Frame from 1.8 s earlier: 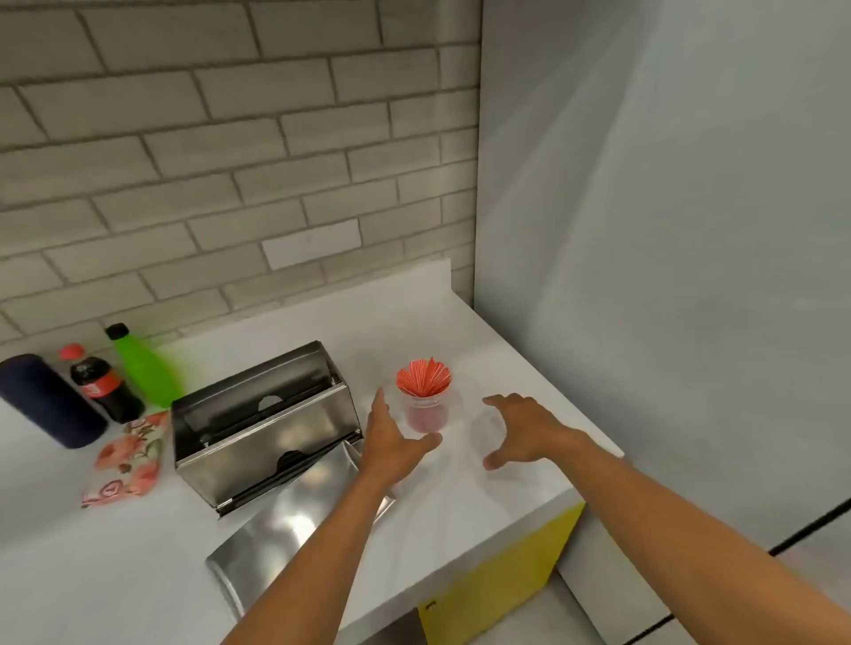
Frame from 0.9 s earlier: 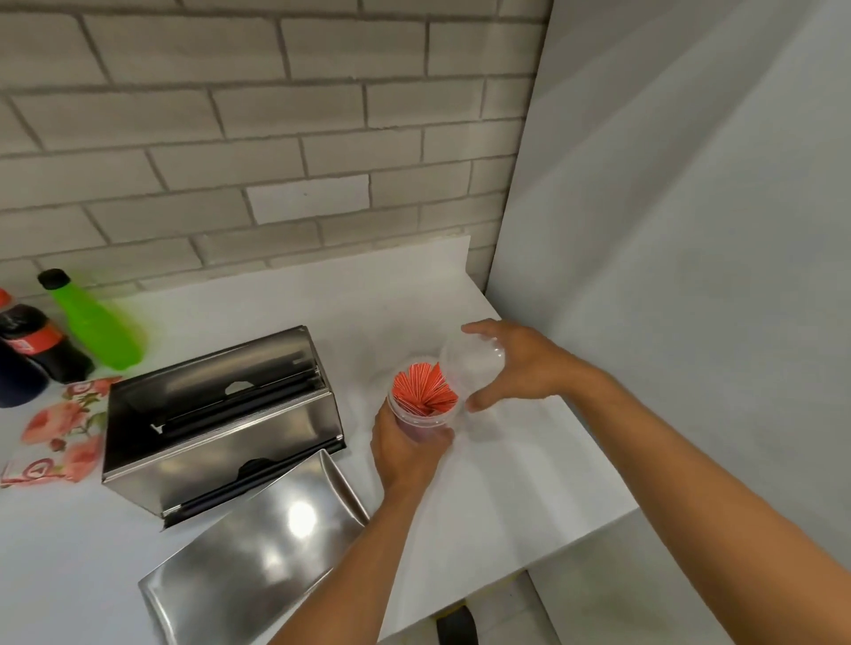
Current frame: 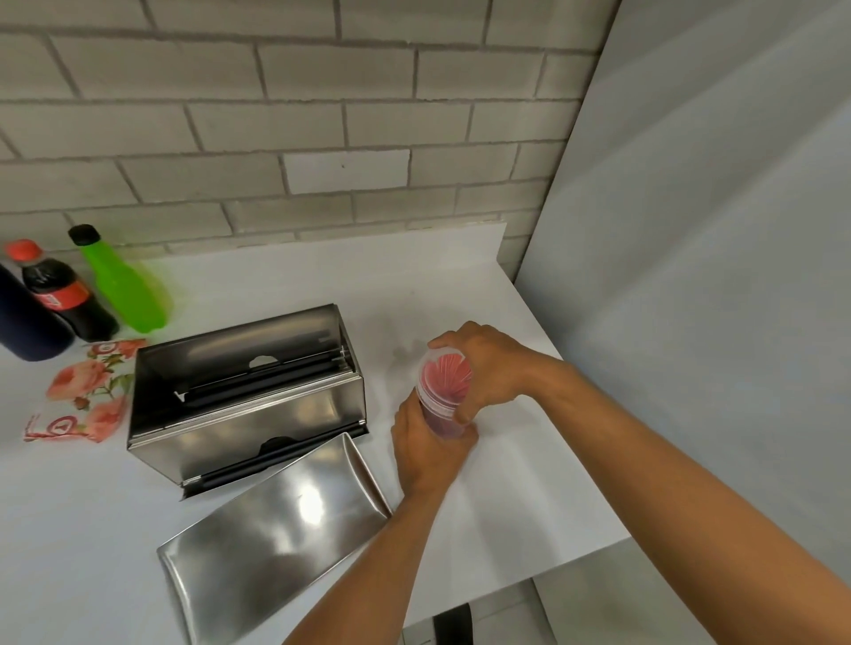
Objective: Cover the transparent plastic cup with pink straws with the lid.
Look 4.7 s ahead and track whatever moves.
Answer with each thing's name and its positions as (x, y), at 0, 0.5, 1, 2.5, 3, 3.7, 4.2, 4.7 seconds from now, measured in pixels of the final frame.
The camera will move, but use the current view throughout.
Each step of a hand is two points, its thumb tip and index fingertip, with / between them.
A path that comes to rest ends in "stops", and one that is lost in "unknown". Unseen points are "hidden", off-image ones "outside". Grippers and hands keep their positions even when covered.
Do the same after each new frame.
right hand: (458, 423)/(430, 343) (452, 423)/(435, 342) (462, 428)/(427, 345) (466, 425)/(420, 358) (445, 420)/(424, 346) (471, 417)/(415, 357) (464, 415)/(421, 340) (453, 421)/(423, 347)

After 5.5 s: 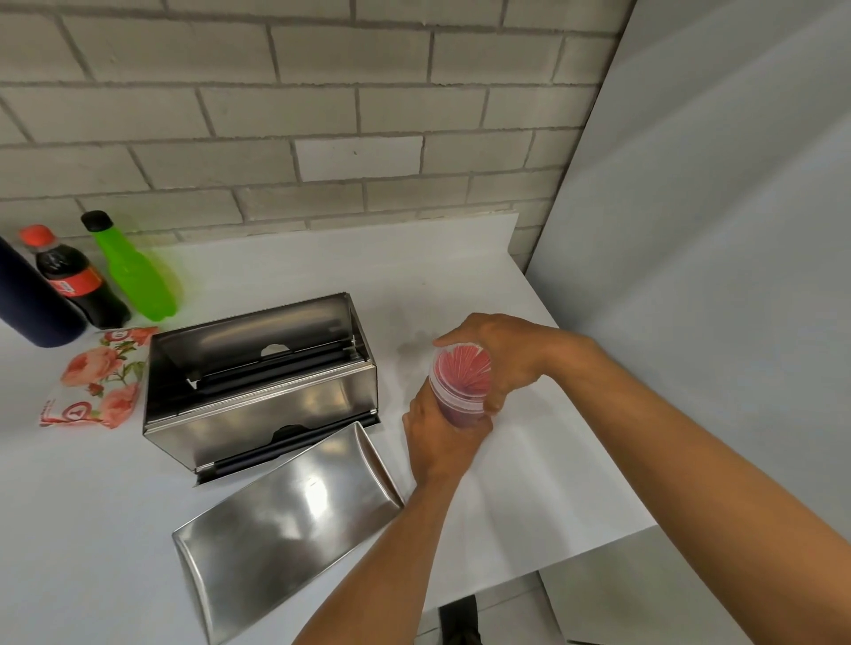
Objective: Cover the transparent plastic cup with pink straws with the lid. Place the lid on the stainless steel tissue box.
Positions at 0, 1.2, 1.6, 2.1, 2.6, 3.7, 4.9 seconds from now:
stainless steel tissue box lid: (287, 524) (287, 524) (287, 524) (287, 524) (287, 524) (285, 534) (221, 408)
left hand: (496, 416)/(438, 375) (496, 417)/(437, 375) (493, 419)/(438, 377) (491, 417)/(441, 380) (494, 418)/(446, 383) (184, 566)/(138, 550) (123, 431)/(83, 399)
right hand: (488, 416)/(438, 341) (483, 425)/(436, 338) (477, 427)/(443, 331) (442, 408)/(459, 331) (435, 403)/(469, 339) (357, 496)/(384, 436) (338, 390)/(347, 351)

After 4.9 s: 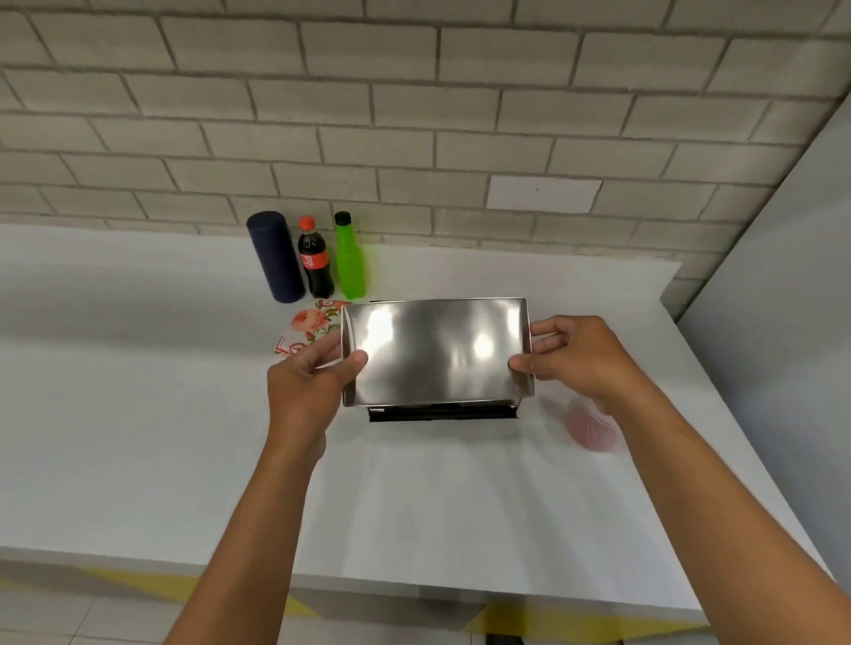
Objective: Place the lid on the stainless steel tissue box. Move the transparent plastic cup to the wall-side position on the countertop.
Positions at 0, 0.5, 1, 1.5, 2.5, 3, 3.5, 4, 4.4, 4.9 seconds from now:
transparent plastic cup with pink straws: (593, 423) (593, 423) (593, 423) (593, 423) (593, 423) (593, 423) (593, 423) (613, 403) (622, 372) (616, 319)
clear plastic cup lid: (612, 388) (612, 388) (612, 388) (612, 388) (612, 388) (612, 388) (612, 388) (624, 386) (634, 354) (627, 302)
stainless steel tissue box lid: (437, 351) (447, 326) (448, 325) (450, 324) (447, 330) stops
left hand: (366, 354)/(343, 328) (376, 318)/(358, 305) (375, 313)/(354, 306) (379, 316)/(357, 311) (385, 314)/(365, 306) (467, 304)/(459, 279) (590, 464)/(570, 403) (604, 434)/(595, 385) (613, 395)/(610, 359) (615, 339)/(606, 310)
right hand: (512, 367)/(525, 339) (512, 334)/(523, 311) (510, 323)/(515, 308) (513, 326)/(517, 312) (511, 328)/(514, 320) (577, 305)/(593, 280) (642, 450)/(678, 407) (610, 435)/(629, 402) (626, 403)/(635, 369) (623, 341)/(623, 314)

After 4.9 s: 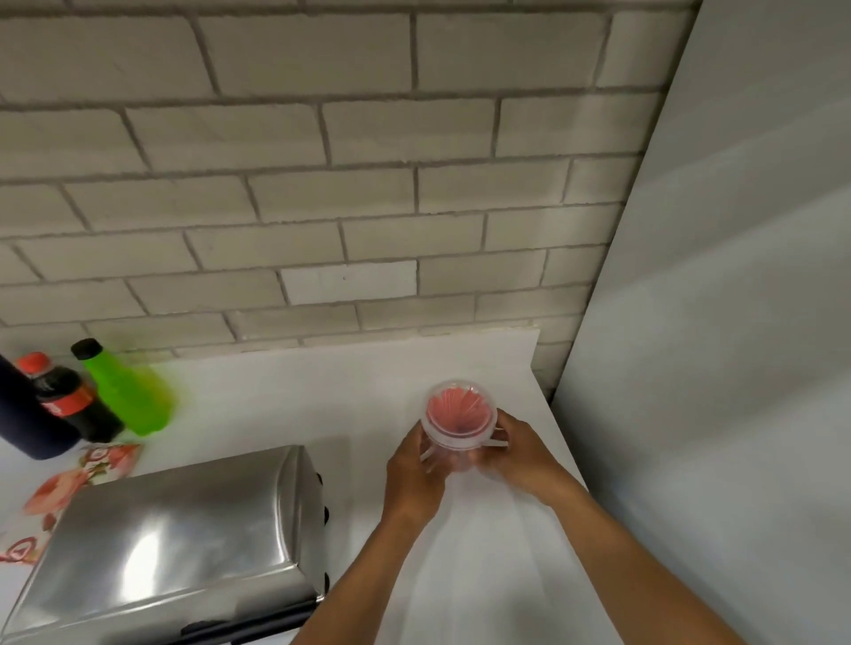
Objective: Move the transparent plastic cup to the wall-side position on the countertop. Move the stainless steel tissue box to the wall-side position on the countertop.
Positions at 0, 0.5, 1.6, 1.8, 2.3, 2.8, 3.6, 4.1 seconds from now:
transparent plastic cup with pink straws: (459, 426) (455, 386) stops
clear plastic cup lid: (460, 411) (456, 372) (454, 365) stops
stainless steel tissue box lid: (166, 539) (166, 539) (166, 539) (166, 539) (166, 539) (162, 539) (272, 427) (293, 384)
stainless steel tissue box: (193, 613) (193, 613) (193, 613) (193, 613) (193, 613) (184, 612) (283, 488) (304, 441)
left hand: (458, 455)/(443, 419) (447, 417)/(437, 380) (375, 479)/(350, 405) (215, 516)/(177, 426) outside (112, 635)/(20, 543) (225, 503)/(171, 424) (251, 457)/(208, 382)
right hand: (465, 459)/(468, 416) (459, 413)/(463, 377) (425, 515)/(427, 457) (335, 573)/(344, 453) outside/(273, 485) (228, 613)/(264, 486) (335, 487)/(352, 394) (349, 441)/(363, 357)

